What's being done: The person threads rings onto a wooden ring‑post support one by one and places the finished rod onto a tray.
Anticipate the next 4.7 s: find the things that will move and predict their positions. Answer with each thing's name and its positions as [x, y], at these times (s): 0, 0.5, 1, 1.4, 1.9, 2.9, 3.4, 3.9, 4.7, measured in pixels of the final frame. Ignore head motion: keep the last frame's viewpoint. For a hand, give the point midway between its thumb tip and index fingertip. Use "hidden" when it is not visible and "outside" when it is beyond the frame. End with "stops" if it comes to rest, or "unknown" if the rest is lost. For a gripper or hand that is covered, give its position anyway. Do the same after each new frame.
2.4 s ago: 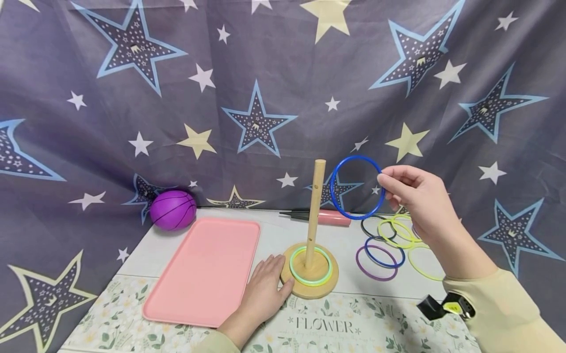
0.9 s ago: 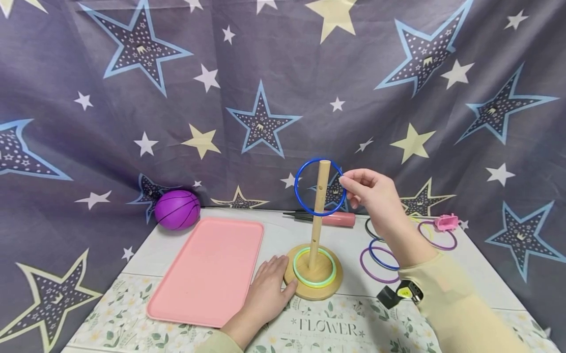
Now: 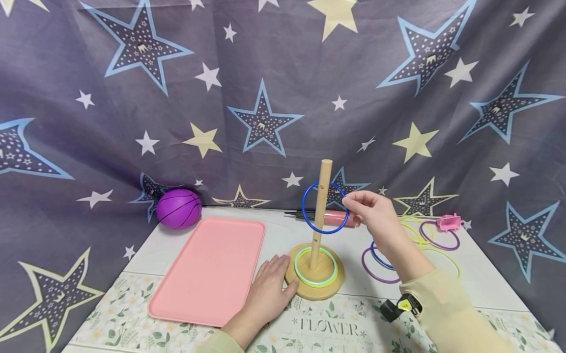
blue plastic ring: [325, 208] [324, 221] [318, 232] [316, 245] [315, 258] [316, 263] stops
right hand: [337, 200] [334, 214] [328, 225] [325, 238] [324, 247] [324, 252] [333, 246] [352, 239] [381, 242]

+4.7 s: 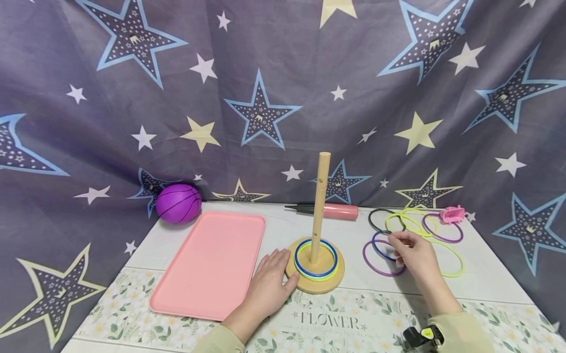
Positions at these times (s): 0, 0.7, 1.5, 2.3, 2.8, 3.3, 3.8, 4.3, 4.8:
right hand: [382, 236] [401, 242] [445, 246] [455, 254] [453, 256] [453, 260] [452, 262] [453, 258] [456, 256]

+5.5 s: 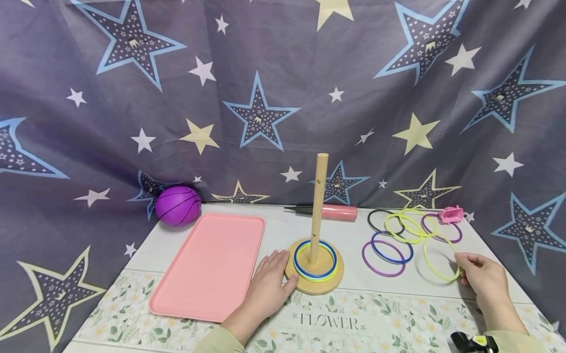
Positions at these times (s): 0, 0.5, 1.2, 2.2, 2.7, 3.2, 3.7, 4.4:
yellow plastic ring: [441, 259] [436, 252] [413, 244] [391, 222] [382, 207] [371, 193] [359, 185] [336, 174]
right hand: [452, 253] [443, 246] [418, 237] [398, 212] [392, 196] [382, 180] [371, 172] [349, 160]

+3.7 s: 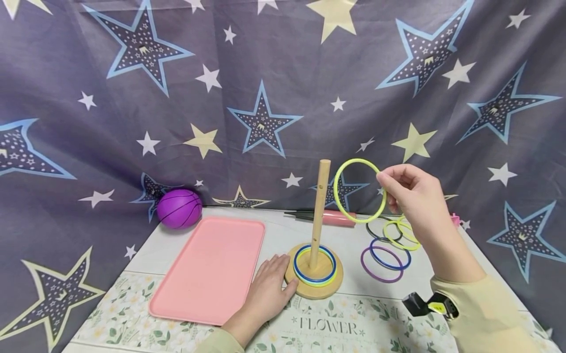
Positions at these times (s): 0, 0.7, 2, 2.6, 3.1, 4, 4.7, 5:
yellow plastic ring: [360, 190] [337, 179] [327, 206] [329, 225] [331, 231] [331, 236] [316, 256] [316, 262]
right hand: [371, 178] [350, 166] [338, 195] [340, 213] [340, 221] [339, 227] [325, 243] [324, 246]

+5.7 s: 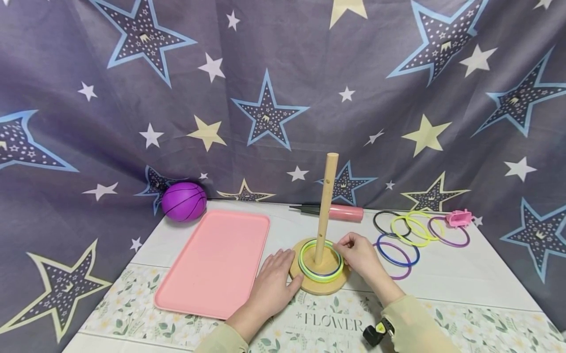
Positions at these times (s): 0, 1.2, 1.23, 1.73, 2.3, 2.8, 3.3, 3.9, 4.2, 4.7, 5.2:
right hand: [331, 246] [394, 238] [397, 239] [416, 246] [410, 253] [404, 257] [402, 257] [399, 260] [398, 264] [395, 264] [393, 261]

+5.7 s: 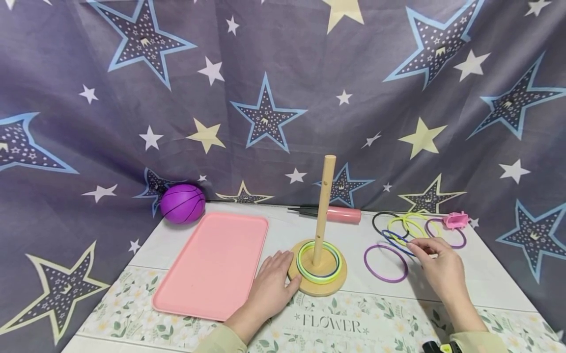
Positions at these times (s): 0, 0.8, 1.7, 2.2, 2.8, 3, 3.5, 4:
blue plastic ring: [402, 243] [396, 226] [382, 182] [352, 169] [334, 171] [332, 174] [333, 185] [335, 196]
right hand: [403, 242] [412, 217] [395, 169] [366, 156] [348, 162] [346, 165] [347, 177] [348, 188]

